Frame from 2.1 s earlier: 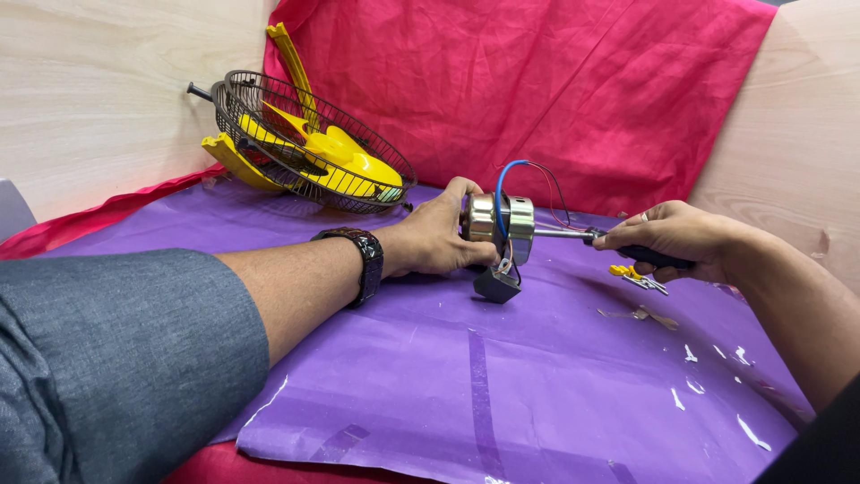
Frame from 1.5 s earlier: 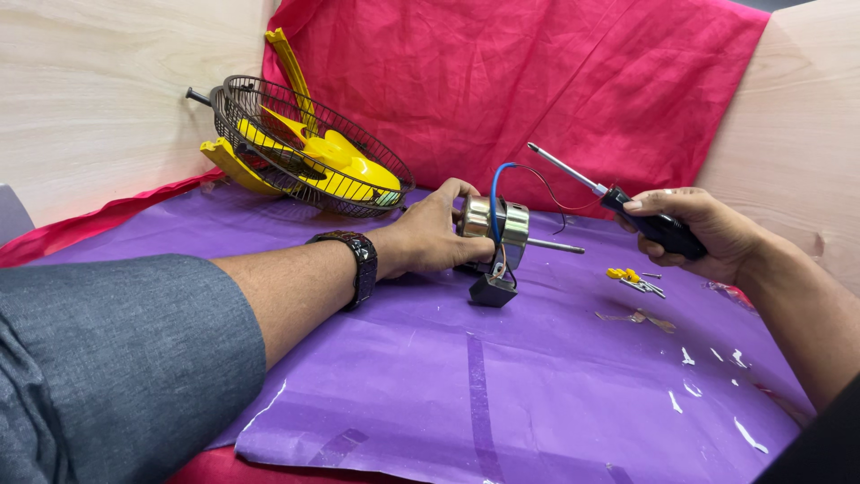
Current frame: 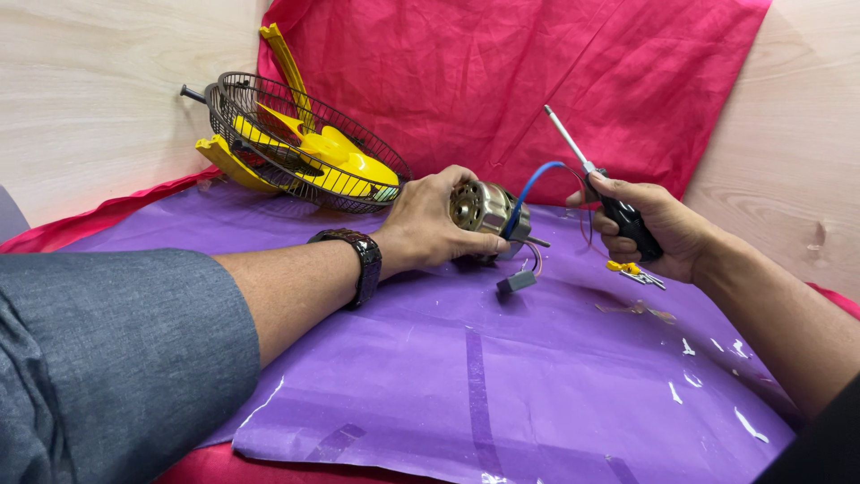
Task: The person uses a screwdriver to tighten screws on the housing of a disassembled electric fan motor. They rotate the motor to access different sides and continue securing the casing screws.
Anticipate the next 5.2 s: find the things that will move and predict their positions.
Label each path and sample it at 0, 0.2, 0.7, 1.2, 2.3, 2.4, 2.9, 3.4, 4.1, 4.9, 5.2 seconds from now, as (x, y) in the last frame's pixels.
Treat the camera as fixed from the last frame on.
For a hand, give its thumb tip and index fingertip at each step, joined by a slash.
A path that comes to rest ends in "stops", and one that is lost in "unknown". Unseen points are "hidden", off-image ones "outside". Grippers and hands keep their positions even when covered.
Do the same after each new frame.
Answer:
black-handled screwdriver: (606, 192) (614, 190) (615, 190) (612, 191) (614, 238) (618, 239) (609, 244) (607, 241) (604, 246) (601, 243) (597, 241)
left hand: (506, 250)/(479, 190) (508, 235)/(466, 191) (500, 190)/(448, 225) (513, 242)/(470, 178) (497, 229)/(498, 203) (497, 228)/(499, 195) (493, 223)/(497, 200) (490, 220)/(493, 194) (490, 218)/(492, 193) (493, 203)/(494, 198) (492, 201)/(492, 196)
right hand: (601, 175)/(579, 205) (601, 182)/(585, 204) (604, 184)/(589, 205) (608, 171)/(582, 206) (628, 227)/(613, 252) (631, 229)/(619, 253) (623, 234)/(615, 258) (623, 231)/(612, 255) (620, 236)/(612, 265) (613, 243)/(602, 262) (611, 249)/(599, 257)

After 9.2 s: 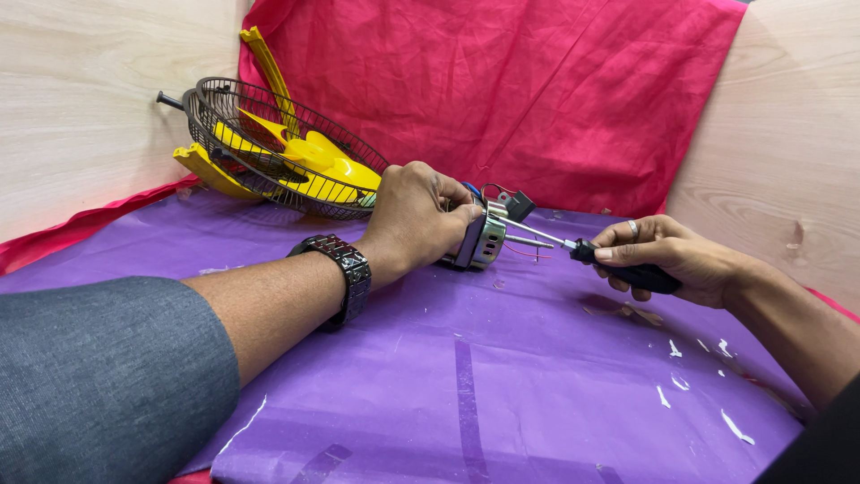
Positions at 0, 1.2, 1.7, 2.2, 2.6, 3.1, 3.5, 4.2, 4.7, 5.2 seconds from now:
right hand: (600, 256)/(593, 265) (602, 252)/(597, 261) (607, 249)/(597, 252) (603, 248)/(595, 257) (602, 245)/(597, 260) (607, 239)/(602, 269) (608, 238)/(600, 272) (598, 242)/(596, 262) (604, 240)/(600, 265) (603, 248)/(601, 265)

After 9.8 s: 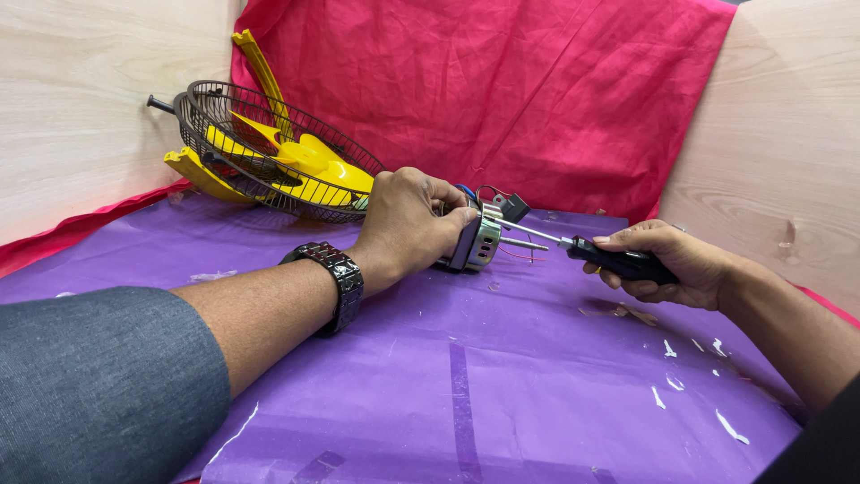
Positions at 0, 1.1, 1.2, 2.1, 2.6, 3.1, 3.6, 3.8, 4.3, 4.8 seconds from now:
right hand: (604, 238)/(593, 268) (603, 232)/(598, 269) (600, 235)/(597, 264) (598, 234)/(597, 272) (597, 236)/(595, 270) (599, 246)/(595, 259) (589, 256)/(591, 264) (595, 252)/(588, 270) (587, 260)/(590, 270) (581, 248)/(580, 269)

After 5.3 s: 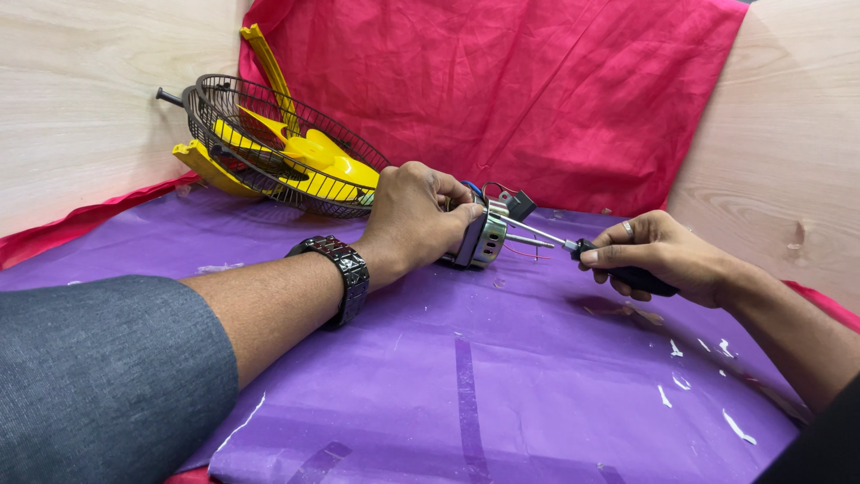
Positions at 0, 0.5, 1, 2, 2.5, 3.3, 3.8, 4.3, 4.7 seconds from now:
right hand: (589, 258)/(591, 273) (590, 252)/(604, 282) (611, 251)/(597, 274) (610, 245)/(607, 273) (609, 239)/(602, 270) (604, 243)/(599, 269) (609, 238)/(596, 270) (614, 236)/(603, 266) (611, 227)/(607, 268)

